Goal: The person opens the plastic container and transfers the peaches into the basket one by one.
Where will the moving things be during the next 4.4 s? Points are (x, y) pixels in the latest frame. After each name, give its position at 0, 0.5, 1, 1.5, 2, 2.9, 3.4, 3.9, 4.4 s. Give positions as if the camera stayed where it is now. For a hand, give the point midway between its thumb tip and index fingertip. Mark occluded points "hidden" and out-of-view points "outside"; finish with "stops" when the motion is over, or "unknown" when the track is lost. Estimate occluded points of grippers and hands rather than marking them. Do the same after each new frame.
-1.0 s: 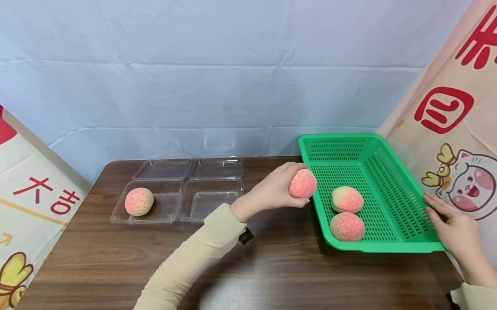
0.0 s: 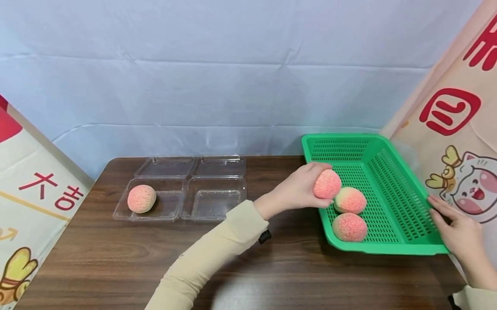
pink peach: (327, 184) (337, 187) (346, 189) (350, 194) (353, 199) (350, 202) (348, 200) (340, 201) (333, 194)
left hand: (337, 184) (347, 188) (355, 189) (359, 194) (363, 201) (357, 204) (355, 202) (351, 189) (335, 188)

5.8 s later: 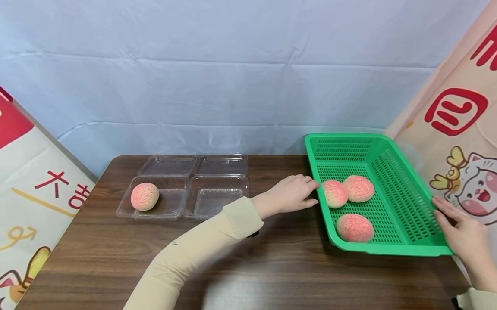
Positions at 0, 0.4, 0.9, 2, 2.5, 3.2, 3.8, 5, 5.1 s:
left hand: (323, 195) (320, 198) (312, 200) (289, 203) (281, 201) (269, 198) (260, 197) (243, 196) (242, 195)

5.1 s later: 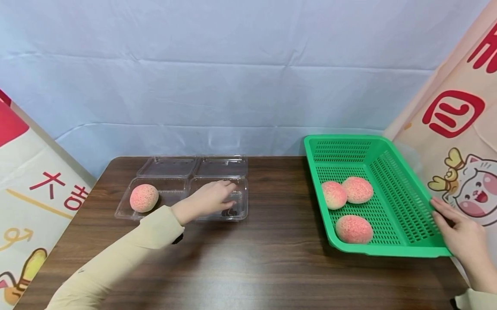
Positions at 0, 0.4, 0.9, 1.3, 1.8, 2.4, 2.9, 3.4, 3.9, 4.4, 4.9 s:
left hand: (241, 197) (238, 195) (232, 192) (227, 191) (220, 189) (210, 188) (203, 187) (194, 184) (185, 183) (180, 181) (173, 182)

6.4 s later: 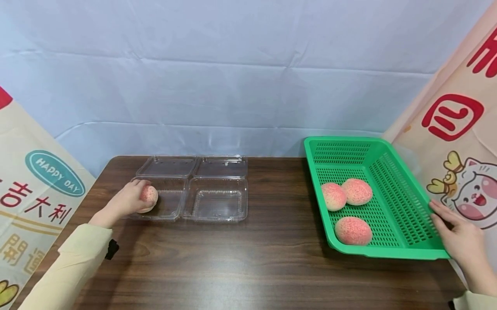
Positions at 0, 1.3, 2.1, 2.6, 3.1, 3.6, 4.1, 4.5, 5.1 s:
pink and yellow peach: (145, 198) (148, 197) (152, 192) (155, 189) (158, 188) (162, 186) (166, 186) (171, 185) (174, 185)
left hand: (158, 193) (161, 197) (165, 191) (168, 189) (171, 189) (175, 187) (179, 186) (182, 185) (187, 186)

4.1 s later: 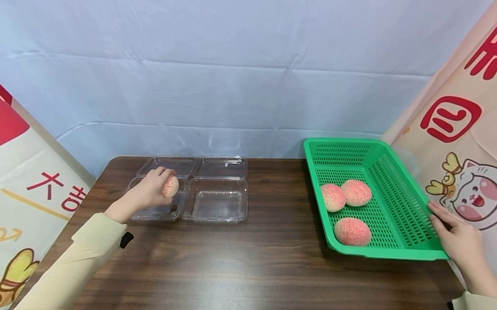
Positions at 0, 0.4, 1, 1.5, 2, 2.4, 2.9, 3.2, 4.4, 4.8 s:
pink and yellow peach: (167, 186) (171, 185) (175, 186) (179, 186) (184, 186) (188, 188) (192, 189) (196, 189) (213, 188) (217, 188)
left hand: (179, 187) (183, 186) (187, 187) (192, 187) (197, 188) (200, 188) (203, 189) (207, 190) (224, 190) (228, 190)

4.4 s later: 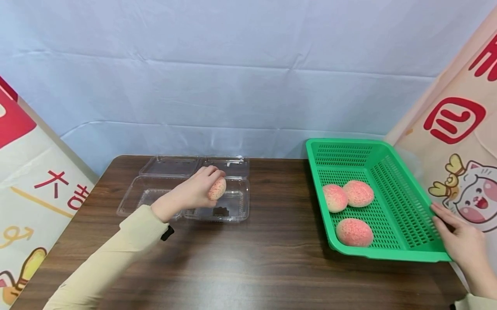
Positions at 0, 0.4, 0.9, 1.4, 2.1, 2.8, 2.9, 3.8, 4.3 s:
pink and yellow peach: (215, 188) (219, 188) (224, 189) (231, 189) (243, 189) (251, 189) (253, 189) (271, 190) (282, 191)
left hand: (226, 189) (230, 190) (235, 190) (241, 190) (253, 190) (261, 191) (263, 192) (282, 192) (291, 193)

